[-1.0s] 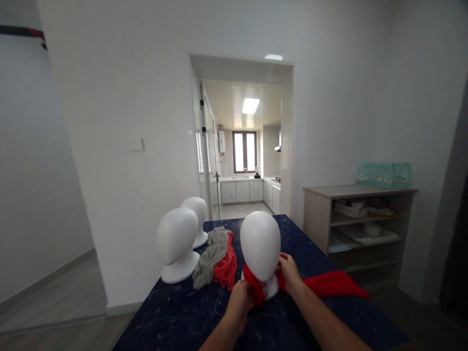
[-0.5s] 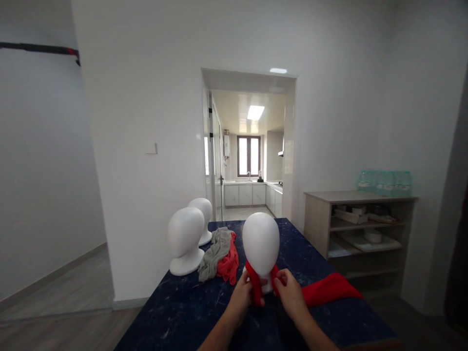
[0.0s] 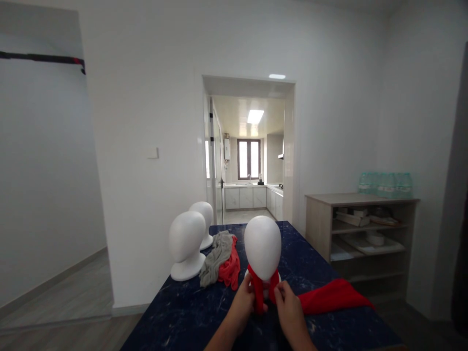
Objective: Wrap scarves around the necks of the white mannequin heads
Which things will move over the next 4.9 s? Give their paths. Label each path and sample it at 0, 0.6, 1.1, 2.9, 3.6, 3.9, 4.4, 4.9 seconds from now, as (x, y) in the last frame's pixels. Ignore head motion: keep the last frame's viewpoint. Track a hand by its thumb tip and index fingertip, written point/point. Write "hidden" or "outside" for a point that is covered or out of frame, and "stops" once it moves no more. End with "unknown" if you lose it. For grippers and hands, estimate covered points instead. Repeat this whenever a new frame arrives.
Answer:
deep red scarf: (314, 299) (309, 303) (307, 304) (274, 318) (289, 295) (311, 298) (310, 293) (310, 293)
left hand: (265, 292)/(259, 271) (269, 290)/(261, 268) (265, 287)/(258, 280) unknown
right hand: (276, 287)/(273, 291) (256, 288)/(255, 279) (268, 289)/(264, 277) (308, 345)/(299, 334) (302, 299)/(293, 282) (279, 293)/(278, 288) (297, 287)/(292, 264) (260, 268)/(270, 256)

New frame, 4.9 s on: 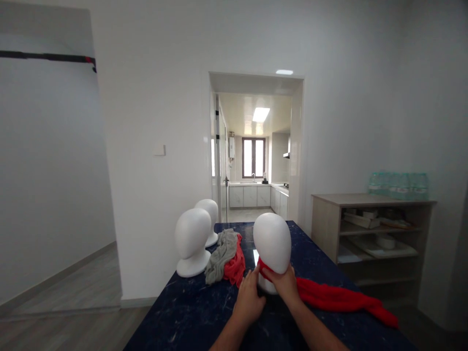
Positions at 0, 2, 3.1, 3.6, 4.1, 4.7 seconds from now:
white mannequin head: (272, 250) (293, 217) stops
white mannequin head: (193, 241) (193, 241) hidden (185, 241) (248, 254) (259, 263)
deep red scarf: (322, 296) (315, 245) (299, 232) stops
left hand: (260, 303)/(260, 268) (271, 310)/(274, 294) unknown
right hand: (267, 269)/(276, 256) (330, 254)/(329, 248) (311, 273)/(312, 274) stops

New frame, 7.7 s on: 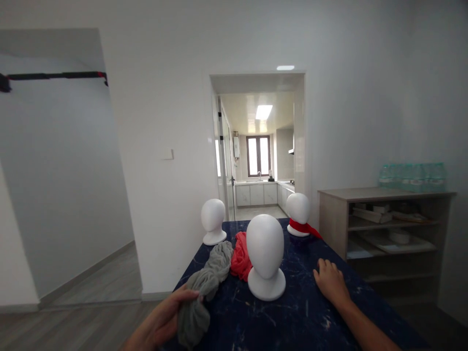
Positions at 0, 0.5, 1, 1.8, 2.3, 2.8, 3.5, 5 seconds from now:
gray scarf: (205, 286) (206, 283) (207, 288) (241, 304) (247, 304) (251, 309) (294, 281) (296, 267)
left hand: (200, 294)/(206, 281) (182, 321)/(196, 297) (202, 314)/(201, 313) (247, 309)/(247, 303) (245, 338)/(256, 321) (258, 335)/(254, 344) (237, 180)/(248, 170) (222, 230)/(225, 224)
right hand: (318, 269)/(319, 268) (318, 269)/(319, 269) (317, 269)/(319, 269) (258, 308)/(254, 312) (266, 290)/(262, 299) (268, 345)/(264, 322) (301, 248)/(296, 252) (283, 250)/(281, 243)

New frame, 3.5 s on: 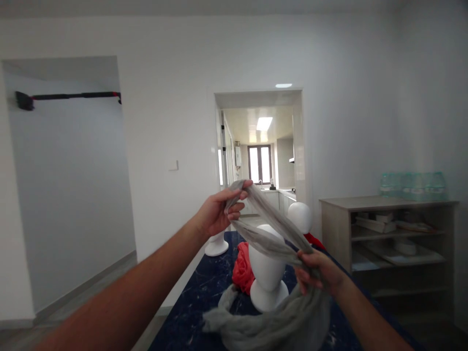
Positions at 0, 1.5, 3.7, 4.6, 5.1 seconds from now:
gray scarf: (296, 292) (291, 261) (293, 299) (260, 307) (265, 310)
left hand: (240, 193)/(250, 184) (224, 240)/(227, 234) (286, 304)/(288, 299) (273, 294)/(273, 290) (272, 291)/(276, 292)
right hand: (302, 259)/(298, 263) (286, 262)/(284, 254) (276, 309)/(272, 289) (290, 309)/(275, 296) (284, 336)/(278, 320)

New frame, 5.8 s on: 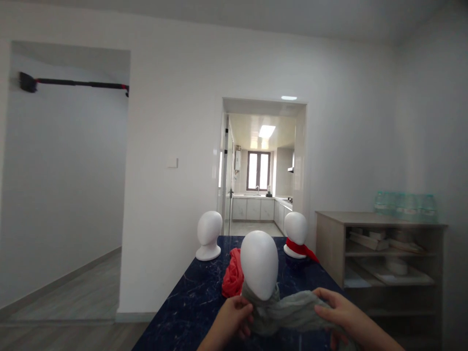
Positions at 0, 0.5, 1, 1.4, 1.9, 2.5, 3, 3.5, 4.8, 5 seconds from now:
white mannequin head: (260, 271) (260, 271) (260, 271) (260, 271) (262, 273) (317, 255) (314, 252) stops
gray scarf: (287, 311) (307, 311) (309, 299) (315, 273) stops
left hand: (256, 309)/(254, 306) (253, 332)/(252, 276) (253, 331)/(250, 277) (253, 331)/(248, 277) (253, 332)/(253, 279) (251, 314)/(248, 291) (250, 313)/(248, 292) (248, 311)/(246, 293) (216, 247)/(199, 244) (215, 247)/(200, 247)
right hand: (314, 307)/(309, 307) (346, 319)/(339, 318) (361, 307)/(367, 313) (303, 293)/(294, 276) (255, 298)/(262, 277) (313, 269)/(319, 264) (309, 264)/(315, 256) (321, 285)/(329, 282) (276, 299)/(278, 296) (277, 299)/(278, 295)

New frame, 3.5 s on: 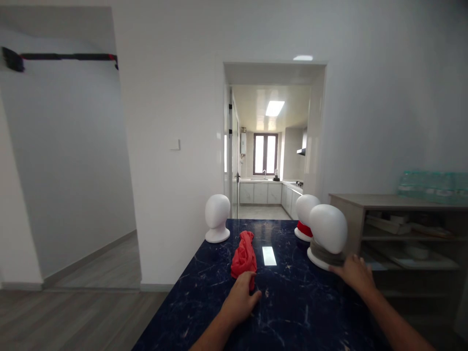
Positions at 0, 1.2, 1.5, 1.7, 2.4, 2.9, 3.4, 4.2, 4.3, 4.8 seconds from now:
white mannequin head: (217, 217) (217, 215) (217, 214) (216, 216) (212, 214) (251, 228) (275, 252) (275, 258) stops
left hand: (259, 294)/(257, 276) (224, 230)/(207, 227) (223, 230)/(209, 230) (220, 231)/(207, 231) (221, 227)/(206, 230) (260, 247)/(253, 240) (279, 276)/(271, 257) (277, 284)/(270, 259) (276, 285)/(270, 260) (244, 272)/(243, 261)
right hand: (337, 269)/(345, 267) (289, 283)/(290, 280) (289, 283)/(290, 279) (290, 282)/(291, 278) (290, 282)/(291, 278) (290, 275)/(290, 270) (282, 288)/(284, 264) (281, 297)/(283, 270) (281, 297)/(284, 271) (296, 288)/(288, 266)

